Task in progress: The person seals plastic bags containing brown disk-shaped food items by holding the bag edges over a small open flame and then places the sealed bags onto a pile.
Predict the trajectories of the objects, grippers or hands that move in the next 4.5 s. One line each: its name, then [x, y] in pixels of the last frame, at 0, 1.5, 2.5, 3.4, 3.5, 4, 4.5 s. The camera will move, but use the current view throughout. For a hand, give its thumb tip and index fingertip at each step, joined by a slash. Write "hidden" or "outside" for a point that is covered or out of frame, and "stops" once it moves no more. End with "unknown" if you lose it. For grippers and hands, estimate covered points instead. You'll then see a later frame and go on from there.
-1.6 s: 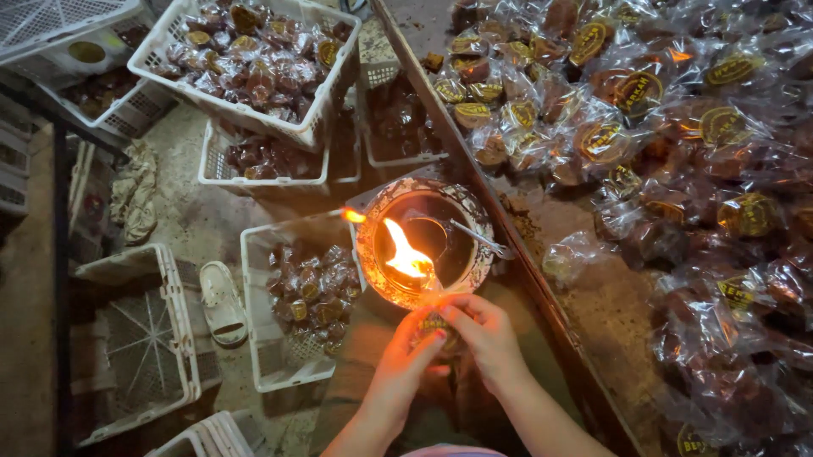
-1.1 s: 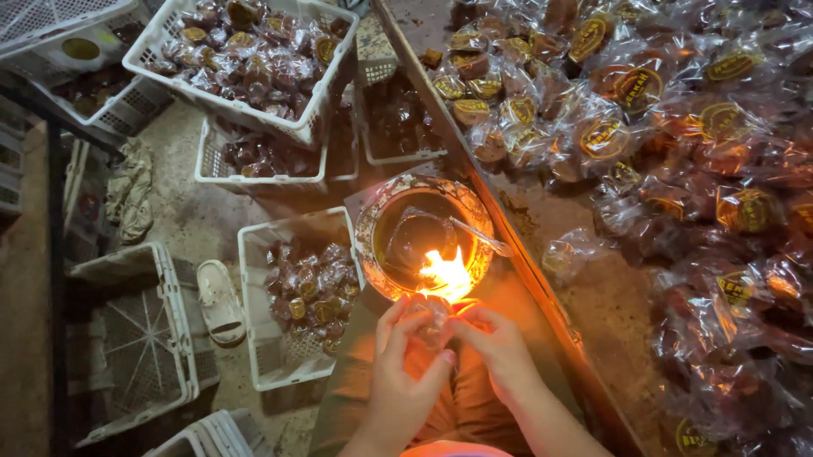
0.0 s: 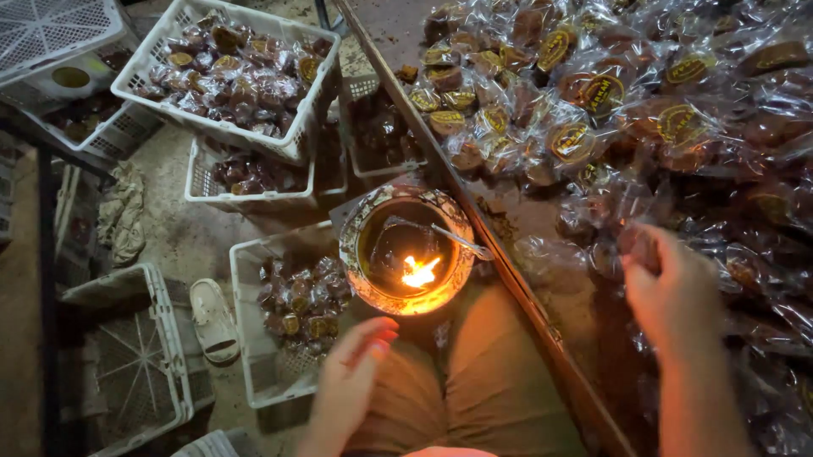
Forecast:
bagged brown disk with yellow label: [640, 246] [420, 342] hidden hidden hidden hidden hidden
bagged brown disk with yellow label: hidden hidden [664, 213] [458, 394] [459, 376] [431, 395] [427, 332]
left hand: [383, 346]/[391, 324] [431, 352]/[423, 335] [323, 337]/[325, 321] [399, 331]/[401, 332] [418, 342]/[403, 314] [408, 319]/[388, 354] [416, 347]/[415, 322]
right hand: [631, 267]/[636, 229] [440, 341]/[433, 342] [682, 208]/[709, 187] [456, 362]/[457, 379] [467, 345]/[463, 359] [429, 371]/[420, 373] [434, 309]/[426, 316]

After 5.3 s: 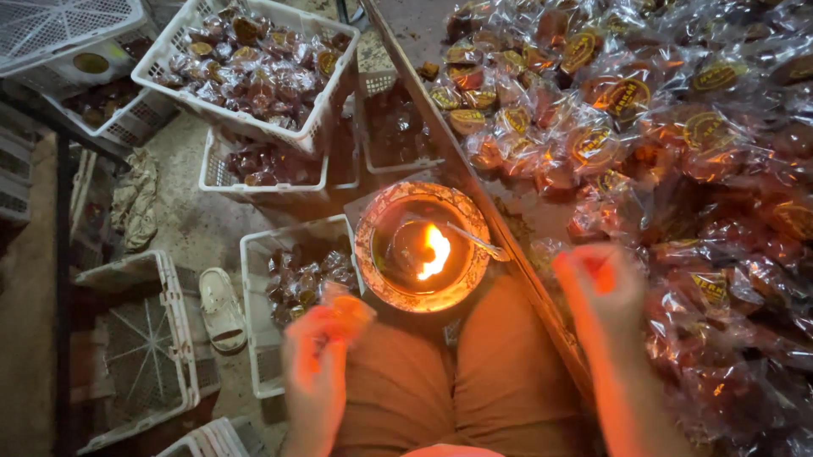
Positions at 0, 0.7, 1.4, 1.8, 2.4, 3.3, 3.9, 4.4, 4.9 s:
bagged brown disk with yellow label: hidden [640, 259] [463, 370] [447, 334] [443, 337] hidden hidden hidden hidden
bagged brown disk with yellow label: hidden hidden hidden hidden hidden [669, 254] [461, 370] [439, 325] [441, 329]
left hand: [335, 340]/[338, 326] [450, 350]/[460, 342] [449, 339]/[462, 364] [398, 311]/[394, 301] [442, 364]/[461, 355] [392, 358]/[399, 338] [427, 335]/[432, 338] [437, 336]/[429, 306] [434, 360]/[449, 345]
right hand: [564, 259]/[571, 261] [624, 263]/[680, 251] [454, 382]/[451, 353] [442, 314]/[442, 316] [457, 331]/[478, 344] [667, 266]/[667, 257] [464, 374]/[455, 331] [440, 320]/[431, 311] [463, 325]/[460, 334]

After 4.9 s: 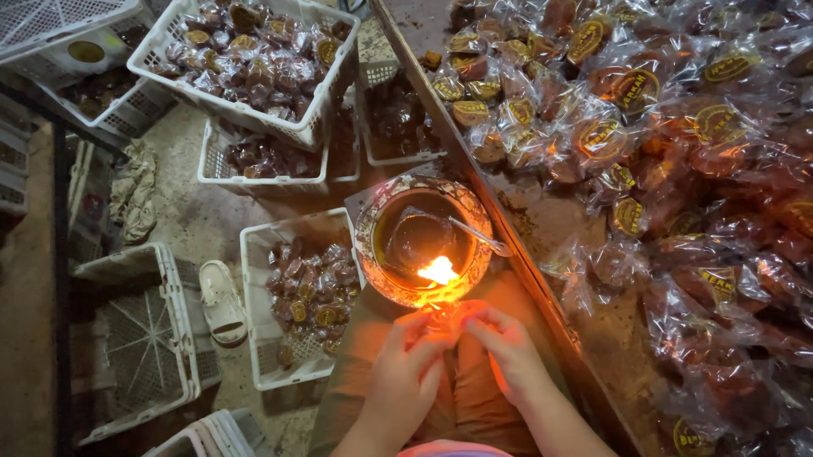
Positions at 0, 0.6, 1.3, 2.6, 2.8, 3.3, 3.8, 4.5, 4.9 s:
bagged brown disk with yellow label: hidden hidden [543, 360] [437, 334] [433, 346] [353, 291] hidden hidden hidden
bagged brown disk with yellow label: [616, 263] [616, 263] [616, 263] [616, 263] [616, 263] [616, 263] [618, 266] [492, 383] [450, 370]
left hand: [434, 356]/[449, 342] [369, 349]/[350, 308] [509, 407]/[491, 335] [413, 348]/[466, 369] [388, 333]/[421, 330] [345, 336]/[314, 309] [435, 360]/[433, 330] [495, 381]/[495, 373] [446, 344]/[447, 339]
right hand: [464, 321]/[461, 331] [593, 319]/[601, 312] [565, 371]/[559, 381] [443, 312]/[437, 324] [443, 357]/[451, 367] [612, 263]/[630, 255] [636, 273]/[637, 275] [530, 315]/[545, 327] [446, 347]/[441, 350]

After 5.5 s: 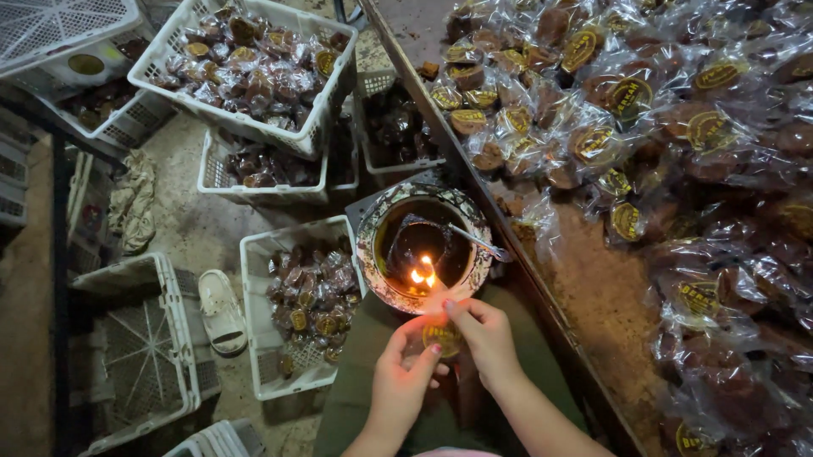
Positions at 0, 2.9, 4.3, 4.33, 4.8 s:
bagged brown disk with yellow label: hidden hidden [428, 352] [426, 348] [439, 338]
left hand: [436, 348]/[431, 325] [329, 439]/[325, 433] [450, 365]/[446, 361] [441, 358]/[439, 356] [435, 336]/[438, 318]
right hand: [449, 304]/[446, 322] [617, 290]/[624, 264] [463, 357]/[463, 341] [449, 367]/[451, 339] [442, 321]/[432, 320]

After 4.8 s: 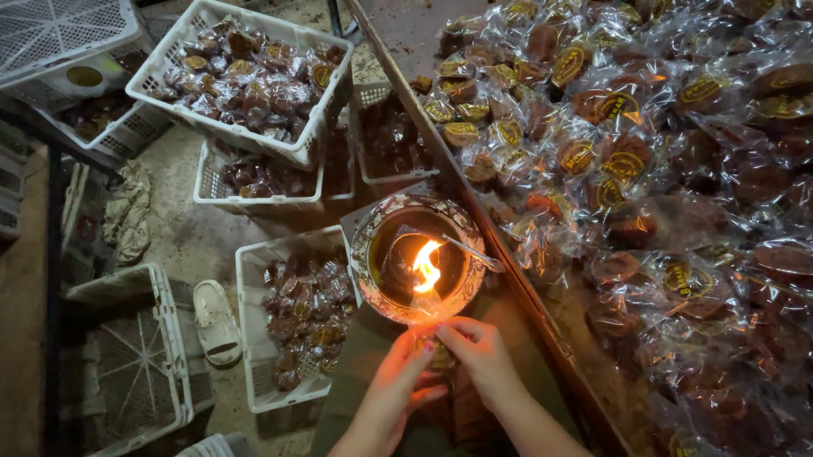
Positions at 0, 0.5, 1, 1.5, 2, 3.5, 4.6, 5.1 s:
bagged brown disk with yellow label: [434, 348] [413, 361] hidden hidden hidden hidden hidden hidden
bagged brown disk with yellow label: [542, 259] [542, 259] [547, 259] [544, 345] [446, 364] [332, 296] hidden hidden
bagged brown disk with yellow label: [612, 315] [612, 315] [612, 315] [612, 315] [612, 315] hidden [614, 319] [479, 395]
left hand: [430, 347]/[433, 328] [409, 348]/[399, 346] [313, 348]/[302, 323] [425, 364]/[427, 346] [427, 352]/[421, 336] [342, 341]/[313, 321] [462, 402]/[464, 379] [482, 421]/[477, 372]
right hand: [437, 330]/[427, 330] [431, 369]/[426, 375] [543, 269]/[543, 242] [532, 341]/[535, 303] [447, 335]/[450, 343] [544, 267]/[554, 265] [614, 334]/[619, 332] [507, 428]/[494, 407]

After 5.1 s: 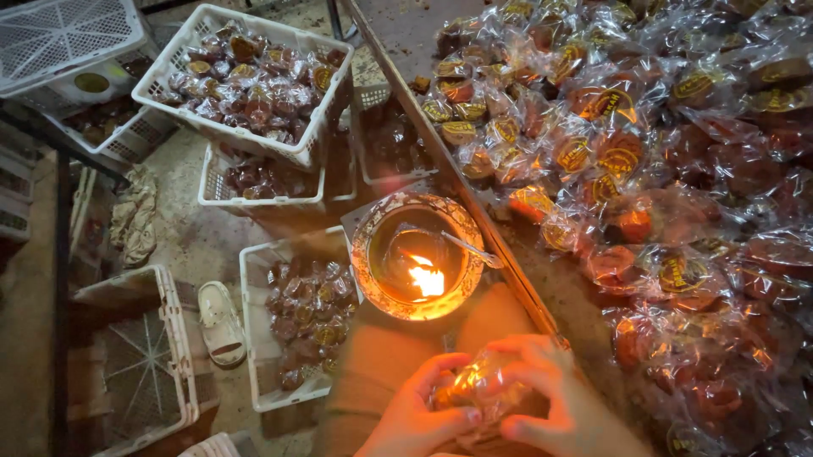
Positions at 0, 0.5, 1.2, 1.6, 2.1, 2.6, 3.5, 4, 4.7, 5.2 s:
bagged brown disk with yellow label: [473, 387] [433, 365] [433, 341] [423, 353] [432, 368] [325, 324] hidden hidden hidden hidden
bagged brown disk with yellow label: [611, 264] [611, 264] [611, 264] [611, 264] [611, 264] [564, 303] [470, 379] [430, 340] [358, 336] hidden
bagged brown disk with yellow label: hidden hidden hidden hidden hidden hidden [611, 295] [611, 295] [611, 295] [602, 276]
left hand: [477, 413]/[473, 367] [432, 360]/[439, 365] [431, 356]/[426, 331] [428, 356]/[408, 352] [412, 355]/[404, 343] [334, 347]/[321, 325] [452, 357]/[460, 362] [432, 344]/[425, 319] [348, 341]/[344, 326] [401, 355]/[409, 339]
right hand: [501, 419]/[489, 400] [442, 379]/[439, 358] [441, 322]/[438, 323] [436, 349]/[450, 362] [449, 343]/[437, 363] [572, 298]/[560, 279] [455, 393]/[455, 357] [433, 317]/[432, 322] [498, 302]/[494, 292] [592, 264]/[591, 259]

